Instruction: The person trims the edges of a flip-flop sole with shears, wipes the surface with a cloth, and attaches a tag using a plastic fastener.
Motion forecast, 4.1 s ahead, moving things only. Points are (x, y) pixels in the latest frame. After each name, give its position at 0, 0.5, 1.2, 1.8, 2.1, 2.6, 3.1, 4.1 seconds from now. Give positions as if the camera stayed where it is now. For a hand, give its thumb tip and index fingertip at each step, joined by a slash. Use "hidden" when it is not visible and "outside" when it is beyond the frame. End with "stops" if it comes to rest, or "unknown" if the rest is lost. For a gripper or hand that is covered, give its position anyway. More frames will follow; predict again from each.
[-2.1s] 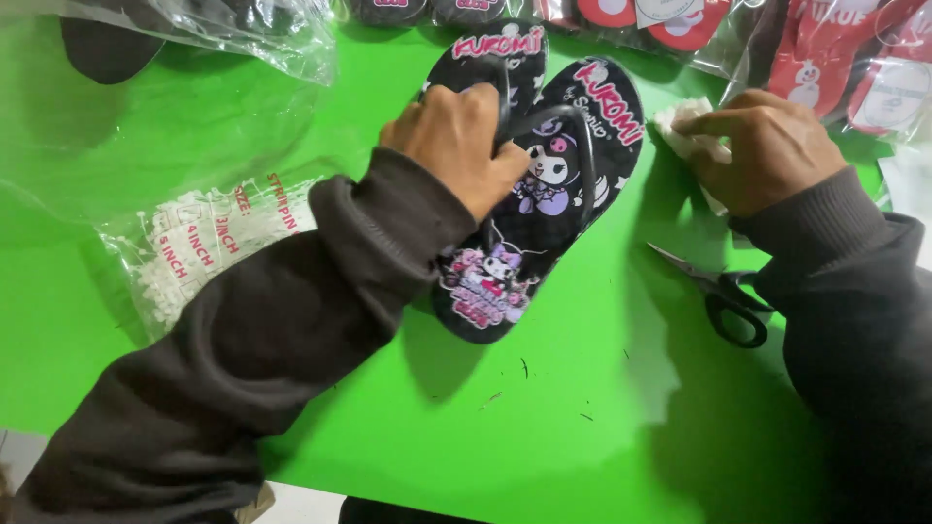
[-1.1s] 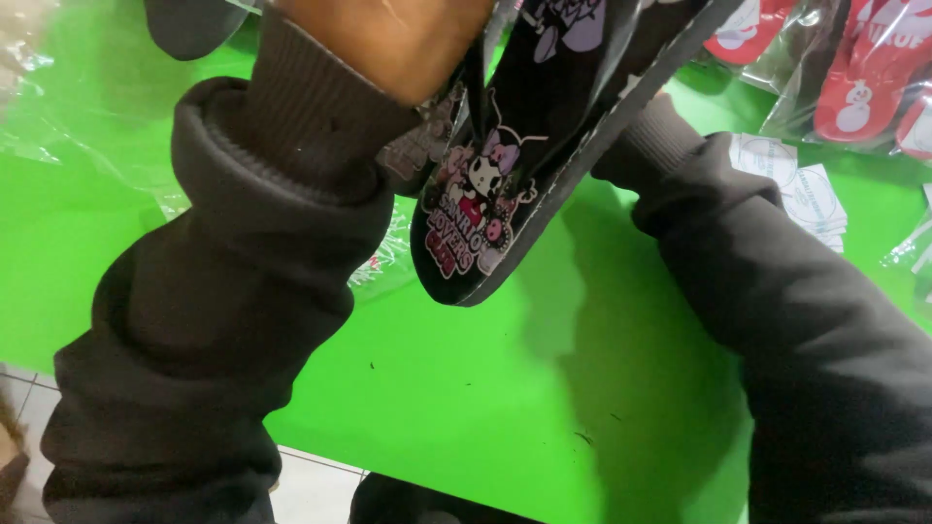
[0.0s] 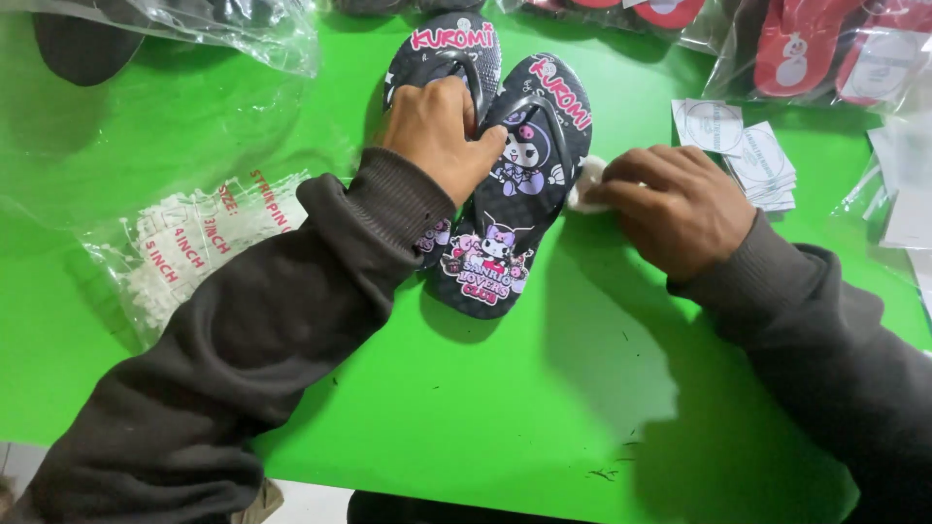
black Kuromi flip-flop (left foot): (440, 131) (451, 152) (455, 173) stops
black Kuromi flip-flop (right foot): (517, 182) (546, 181) (559, 176) stops
white cloth: (590, 185) (668, 492) (724, 511) outside (736, 384) (714, 400) (749, 395) (749, 395)
left hand: (498, 130)/(464, 139) (530, 132)/(484, 142) (527, 158)/(494, 151) (531, 198)/(521, 174) (550, 201)/(539, 176) (535, 188)/(527, 157) (545, 178)/(507, 101) (470, 203)/(451, 105)
right hand: (617, 210)/(587, 205) (679, 487)/(673, 492) (349, 369)/(333, 375) outside/(752, 519) (764, 406)/(739, 407) (730, 435)/(706, 423) (754, 351)/(735, 314) (633, 221)/(618, 186)

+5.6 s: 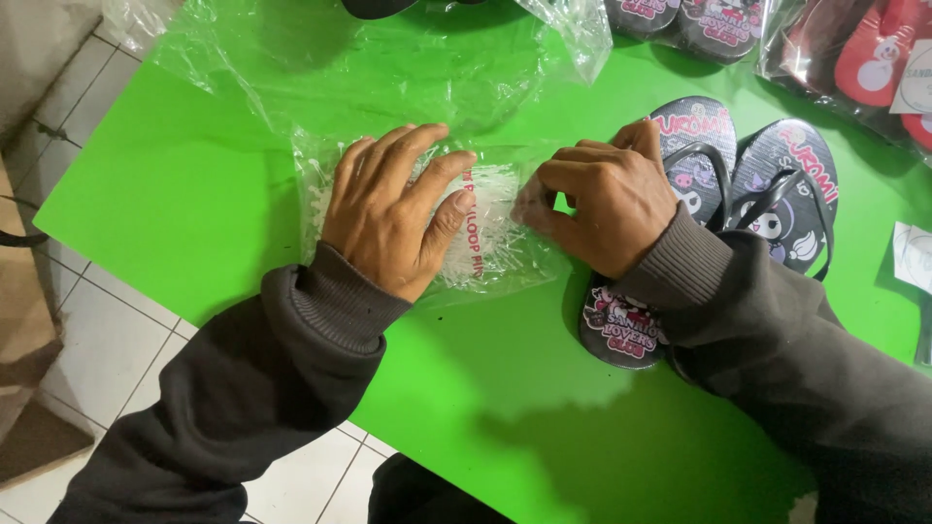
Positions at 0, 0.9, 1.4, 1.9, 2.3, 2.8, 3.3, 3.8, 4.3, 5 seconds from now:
thin white plastic loop fastener: hidden (576, 223) (601, 225) (671, 235) (752, 247) (820, 259) (799, 269) (776, 276) (783, 292) (729, 229)
left hand: (464, 199)/(463, 159) (473, 203)/(467, 160) (452, 195)/(456, 147) (425, 188)/(426, 140) (460, 189)/(454, 150) (758, 247)/(763, 231) (749, 243)/(759, 228) (771, 245)/(768, 241) (780, 285)/(782, 278) (690, 217)/(709, 194)
right hand: (525, 203)/(555, 216) (603, 220)/(612, 230) (652, 228)/(656, 240) (767, 251)/(762, 256) (839, 285)/(841, 279) (890, 314)/(884, 318) (867, 320)/(858, 319) (815, 346)/(807, 340) (775, 325)/(790, 293) (785, 234)/(801, 261)

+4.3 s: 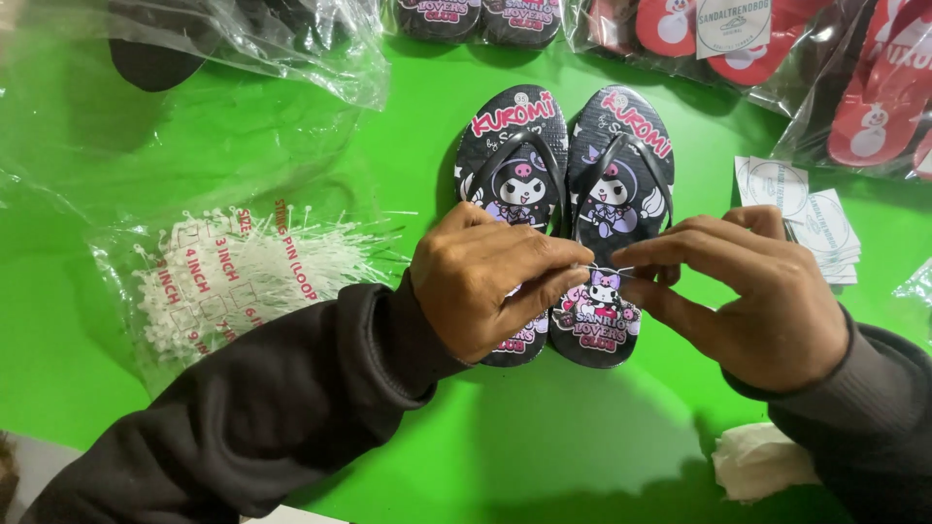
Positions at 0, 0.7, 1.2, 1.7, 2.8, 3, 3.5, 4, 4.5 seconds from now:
thin white plastic loop fastener: (606, 269) (569, 211) (567, 204) (596, 205) (570, 222) stops
left hand: (584, 269)/(590, 260) (531, 211)/(534, 186) (542, 216)/(537, 205) (536, 188)/(533, 197) (572, 227)/(566, 217) (572, 231)/(570, 218) (566, 225)/(564, 218) (564, 223)/(559, 222) (562, 219)/(558, 230)
right hand: (621, 298)/(622, 265) (628, 203)/(647, 225) (597, 207)/(599, 205) (662, 211)/(668, 217) (580, 230)/(590, 227) (579, 229)/(590, 227) (572, 230)/(584, 233) (583, 232)/(584, 222) (580, 230)/(587, 236)

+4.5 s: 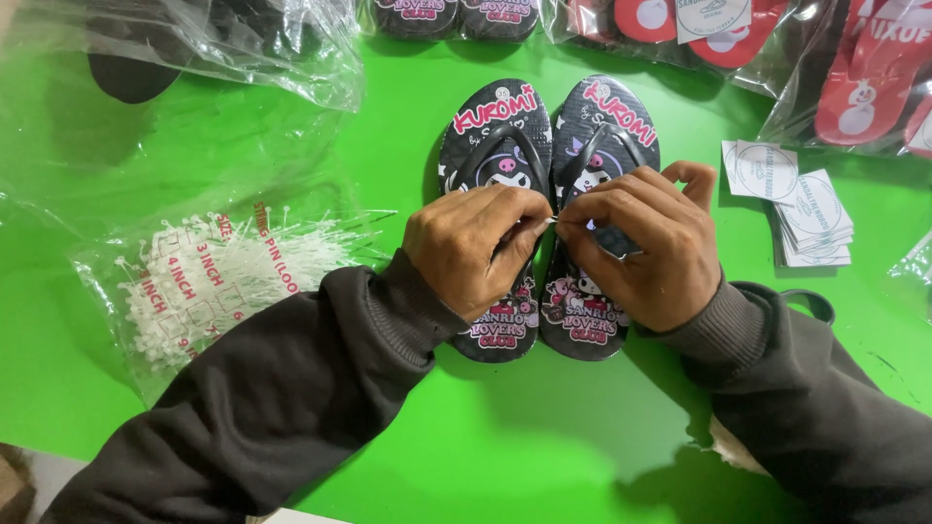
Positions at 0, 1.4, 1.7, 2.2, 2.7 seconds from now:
left hand: (542, 212)/(540, 223) (541, 217)/(544, 221) (516, 202)/(524, 190) (551, 235)/(543, 194) (559, 240)/(547, 195)
right hand: (564, 222)/(571, 228) (559, 231)/(569, 218) (644, 213)/(647, 179) outside outside

